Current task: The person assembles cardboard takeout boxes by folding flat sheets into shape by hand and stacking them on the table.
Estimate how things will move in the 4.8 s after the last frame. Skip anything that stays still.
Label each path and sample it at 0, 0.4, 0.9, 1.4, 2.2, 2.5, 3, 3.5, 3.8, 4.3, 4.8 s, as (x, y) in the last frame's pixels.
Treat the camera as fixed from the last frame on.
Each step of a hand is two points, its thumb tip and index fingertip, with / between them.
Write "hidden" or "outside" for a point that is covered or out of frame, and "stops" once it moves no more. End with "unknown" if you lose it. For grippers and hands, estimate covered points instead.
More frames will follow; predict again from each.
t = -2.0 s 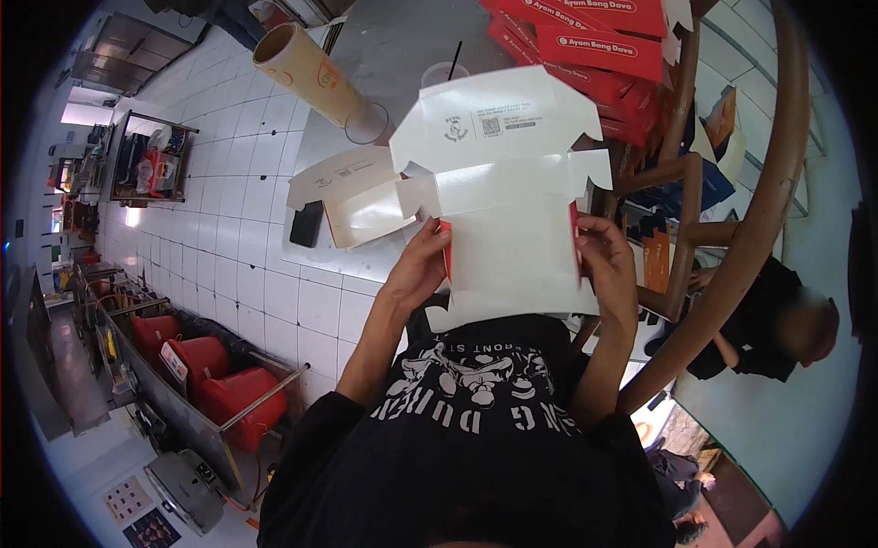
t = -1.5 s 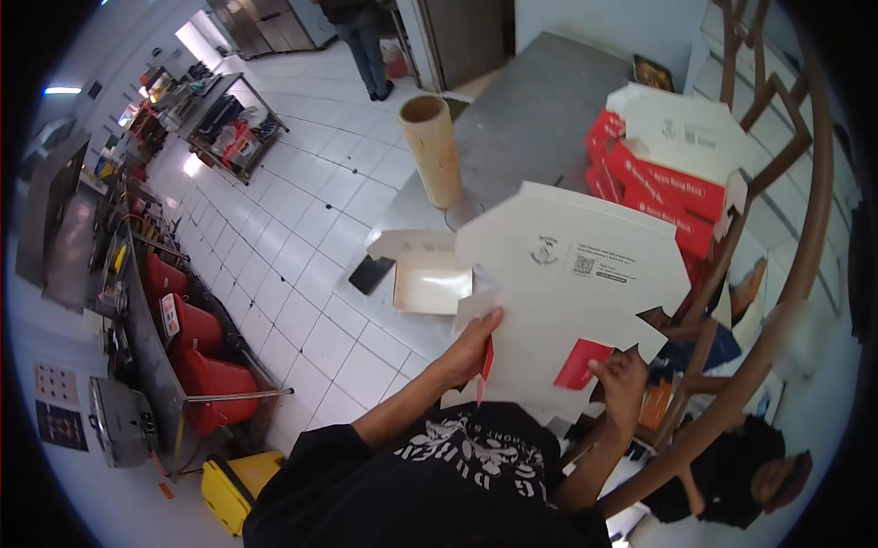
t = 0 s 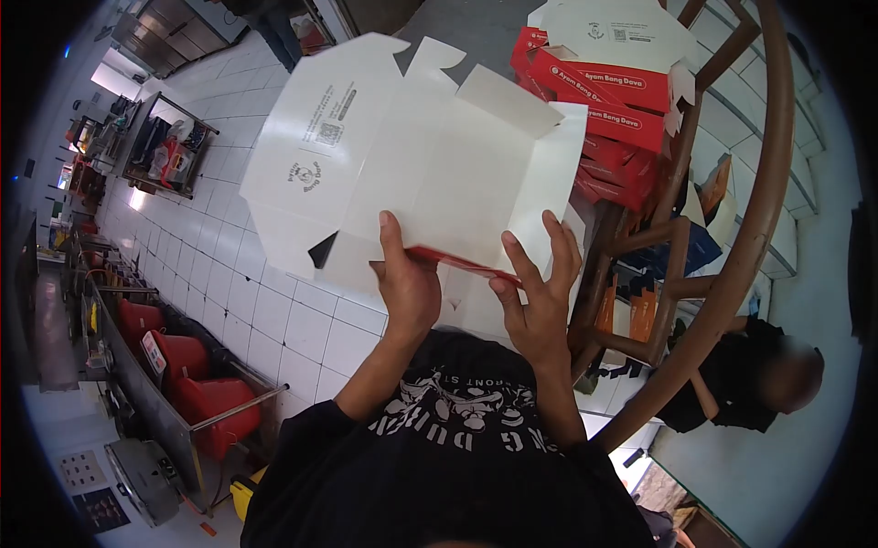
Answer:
red and white cardboard takeout box: (418, 171) (437, 167) (427, 163) (424, 165) (434, 164) (428, 165) (441, 162) (489, 180) (532, 228) (545, 223) (535, 254)
left hand: (389, 217)/(408, 194) (460, 264)/(462, 218) (468, 239)/(445, 212) (477, 242)/(445, 212) (489, 247)/(455, 221) (488, 242)/(455, 218) (506, 254)/(479, 216) (464, 242)/(443, 169) (523, 279)/(526, 228) (519, 285)/(521, 248) (518, 274)/(503, 202)
right hand: (491, 280)/(507, 238) (501, 276)/(511, 235) (515, 274)/(524, 246) (529, 261)/(542, 248) (521, 267)/(542, 233) (525, 266)/(541, 232) (519, 268)/(528, 243) (550, 267)/(558, 232) (539, 320)/(581, 229) (549, 290)/(574, 247) (554, 266)/(563, 241)

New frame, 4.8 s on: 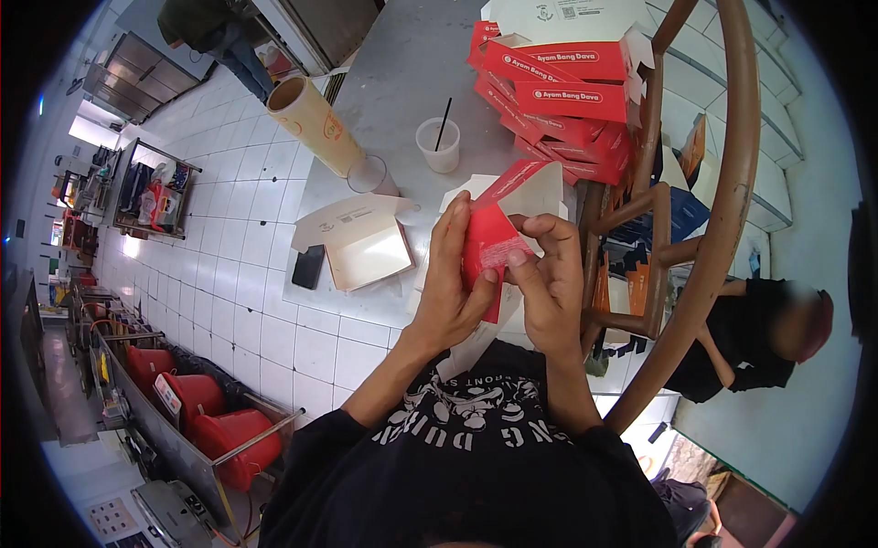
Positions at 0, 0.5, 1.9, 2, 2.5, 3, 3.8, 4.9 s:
red and white cardboard takeout box: (501, 244) (497, 254) (459, 167) (456, 168) (492, 167) (498, 172) (485, 171) (481, 216)
left hand: (490, 266)/(461, 198) (488, 269)/(458, 201) (416, 236)/(374, 187) (408, 236)/(376, 189) (435, 238)/(389, 194) (463, 246)/(391, 204) (353, 222)/(374, 182) (468, 299)/(433, 232)
right hand: (519, 253)/(525, 226) (511, 244)/(516, 228) (544, 288)/(526, 221) (523, 306)/(509, 242) (483, 249)/(499, 218) (495, 239)/(511, 220) (510, 267)/(498, 262) (599, 224)/(530, 200)

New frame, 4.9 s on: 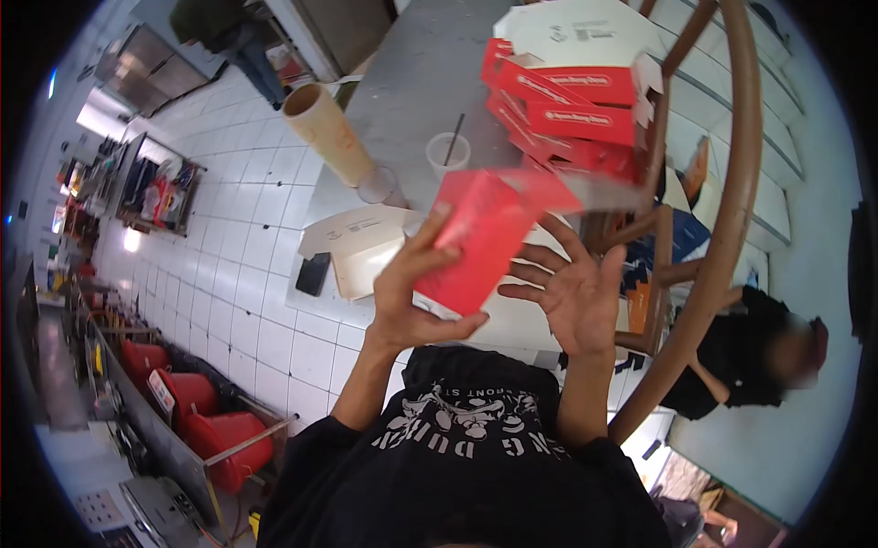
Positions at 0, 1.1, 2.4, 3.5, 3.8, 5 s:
red and white cardboard takeout box: (494, 233) (537, 252) (498, 272) (351, 236) (338, 255) (356, 244)
red and white cardboard takeout box: (514, 295) (514, 295) (514, 295) (514, 295) (500, 275) (532, 247)
left hand: (477, 312)/(448, 246) (499, 279)/(485, 214) (426, 270)/(418, 224) (310, 255)/(302, 238) (297, 263)/(287, 256) (441, 266)/(468, 266)
right hand: (606, 244)/(540, 219) (526, 264)/(526, 240) (554, 256)/(568, 231) (493, 345)/(495, 338) (559, 302)/(587, 281) (622, 286)/(628, 275)

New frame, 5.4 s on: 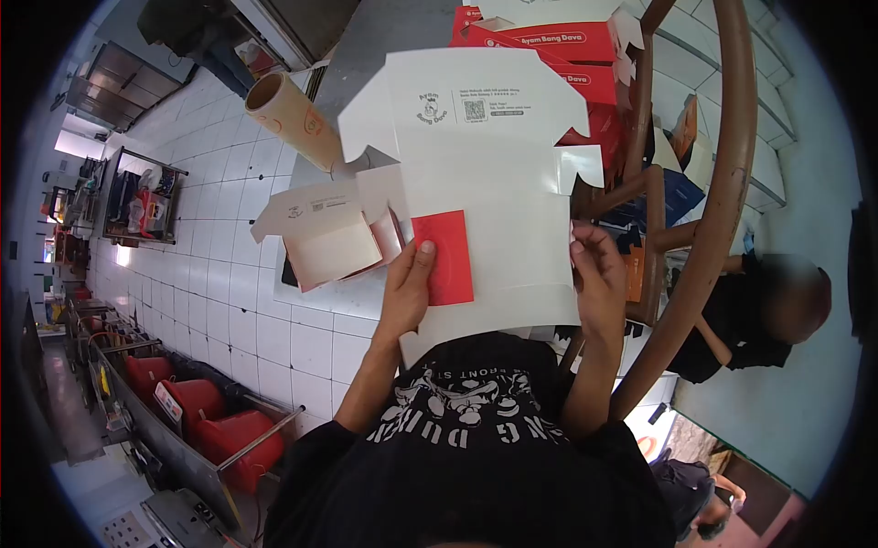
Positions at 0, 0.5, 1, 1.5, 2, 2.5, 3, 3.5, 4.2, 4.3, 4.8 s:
red and white cardboard takeout box: (487, 205) (476, 196) (429, 193) (406, 163) (376, 175) (395, 160) (380, 161) (402, 159) (504, 219) (505, 222) (507, 238)
left hand: (429, 241)/(448, 234) (403, 258)/(428, 253) (374, 220)/(395, 200) (390, 227)/(381, 207) (352, 223)/(368, 200) (445, 244)/(416, 210) (433, 232)/(407, 210) (428, 222)/(396, 189) (496, 252)/(500, 228) (484, 251)/(492, 231) (497, 267)/(479, 196)
right hand: (574, 243)/(570, 232) (552, 254)/(561, 228) (597, 228)/(638, 208) (515, 252)/(531, 215) (477, 265)/(485, 229) (468, 270)/(469, 226) (491, 249)/(501, 229) (512, 250)/(514, 203) (521, 276)/(543, 208) (518, 269)/(539, 211) (520, 247)/(530, 220)

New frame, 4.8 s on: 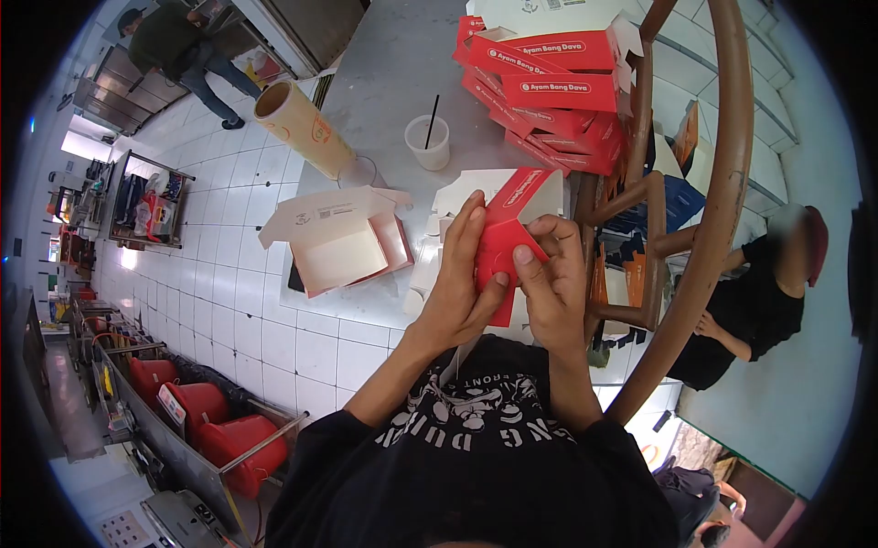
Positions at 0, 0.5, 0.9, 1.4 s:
red and white cardboard takeout box: (508, 244) (497, 235) (467, 210) (448, 183)
left hand: (499, 272)/(480, 203) (469, 257)/(451, 193) (384, 216)/(394, 174) (362, 229)/(325, 181)
right hand: (520, 252)/(530, 226) (488, 267)/(497, 257) (462, 309)/(452, 295) (574, 224)/(578, 199)

